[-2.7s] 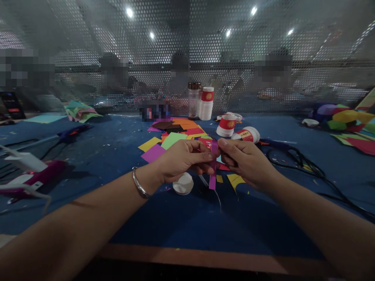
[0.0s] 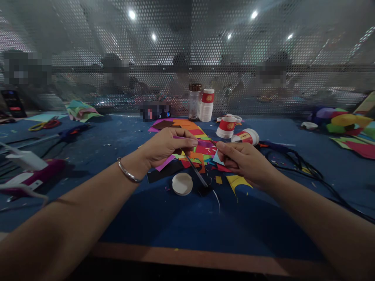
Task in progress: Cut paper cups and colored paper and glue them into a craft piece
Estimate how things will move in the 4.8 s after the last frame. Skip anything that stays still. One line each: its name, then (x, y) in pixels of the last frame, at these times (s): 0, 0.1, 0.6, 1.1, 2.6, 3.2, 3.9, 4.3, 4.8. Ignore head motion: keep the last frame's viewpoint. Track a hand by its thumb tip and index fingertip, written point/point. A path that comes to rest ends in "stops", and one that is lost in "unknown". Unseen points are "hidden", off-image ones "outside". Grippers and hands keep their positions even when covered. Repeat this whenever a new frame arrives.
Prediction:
purple paper strip: (200, 143) (201, 144) (189, 146) (196, 134) (197, 129) (196, 131) (207, 129) (222, 134) (226, 141)
left hand: (200, 145)/(197, 145) (202, 146)/(198, 146) (207, 156)/(204, 152) (207, 143)/(204, 142) (204, 139)/(200, 140) (205, 141)/(200, 139) (205, 143)/(204, 138) (205, 146)/(212, 143) (204, 147)/(215, 145)
right hand: (214, 141)/(223, 161) (217, 137)/(223, 157) (205, 158)/(218, 162) (206, 154)/(215, 158) (209, 149)/(221, 167) (209, 149)/(218, 166) (210, 147)/(219, 166) (209, 149)/(222, 168) (209, 151)/(223, 168)

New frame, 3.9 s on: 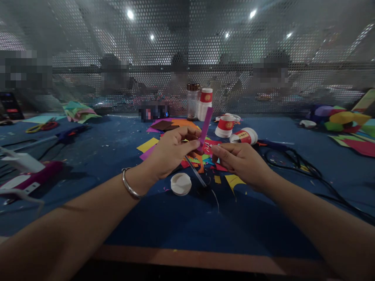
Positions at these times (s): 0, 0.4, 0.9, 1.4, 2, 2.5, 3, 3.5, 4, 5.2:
purple paper strip: (205, 129) (220, 134) (224, 141) (218, 136) (210, 134) (208, 138) (212, 138) (208, 149) (206, 144) (191, 141)
left hand: (203, 143)/(202, 138) (204, 146)/(210, 143) (202, 147)/(214, 145) (201, 145)/(207, 142) (208, 153)/(208, 150) (206, 154)/(209, 153) (221, 158)/(207, 157) (213, 159)/(209, 162) (216, 159)/(211, 156) (212, 147)/(207, 148)
right hand: (208, 147)/(218, 165) (207, 149)/(221, 167) (207, 151)/(221, 168) (206, 153)/(226, 166) (209, 152)/(211, 155) (211, 156)/(213, 158) (212, 156)/(214, 159) (214, 162)/(214, 163) (212, 160)/(214, 163) (211, 148)/(216, 154)

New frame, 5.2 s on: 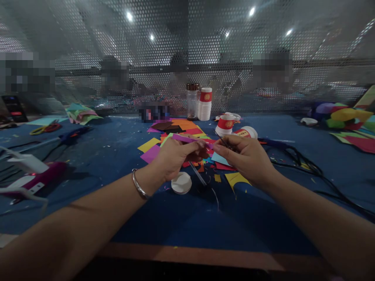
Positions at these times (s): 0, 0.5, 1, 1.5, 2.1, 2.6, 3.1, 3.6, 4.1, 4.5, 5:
purple paper strip: (191, 140) (196, 146) (202, 162) (206, 171) (186, 163) (190, 159) (188, 148) (196, 155) (216, 177) (223, 202) (226, 206)
small dark metal snips: (229, 145) (229, 144) (230, 145) (229, 145) (227, 143) (219, 159) stops
translucent pen with black ends: (197, 173) (197, 173) (197, 173) (197, 173) (197, 173) (197, 173) (198, 176) (200, 179) (236, 143) (235, 145) (248, 157)
left hand: (211, 145)/(206, 147) (202, 142)/(202, 147) (211, 153)/(209, 153) (214, 157)/(206, 153) (206, 154)/(203, 153) (205, 146)/(200, 140) (197, 135)/(191, 127) (198, 138)/(192, 132) (214, 157)/(206, 152) (214, 177)/(215, 175) (234, 234)/(224, 209)
right hand: (211, 147)/(215, 153) (215, 146)/(219, 153) (216, 147)/(218, 153) (217, 147)/(218, 152) (214, 147)/(220, 154) (216, 162)/(220, 157) (198, 169)/(192, 169) (196, 171)/(195, 173) (223, 147)/(224, 148) (224, 149)/(222, 149) (225, 162)/(228, 161)

